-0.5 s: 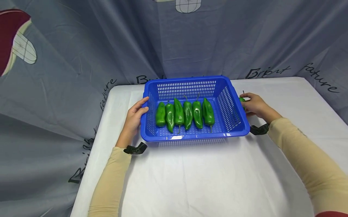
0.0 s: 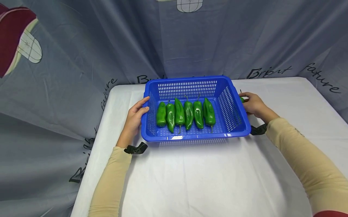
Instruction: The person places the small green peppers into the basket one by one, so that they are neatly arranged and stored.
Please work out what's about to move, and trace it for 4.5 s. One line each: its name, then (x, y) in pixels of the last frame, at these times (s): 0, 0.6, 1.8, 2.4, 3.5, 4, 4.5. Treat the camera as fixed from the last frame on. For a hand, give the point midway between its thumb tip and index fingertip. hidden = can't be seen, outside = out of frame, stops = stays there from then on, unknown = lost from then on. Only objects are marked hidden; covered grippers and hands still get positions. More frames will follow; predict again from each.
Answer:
small green pepper: (243, 101) (249, 99) (219, 100) (218, 106) (218, 115) stops
right hand: (242, 100) (252, 87) (217, 89) (216, 96) (217, 95) (222, 90) (235, 83)

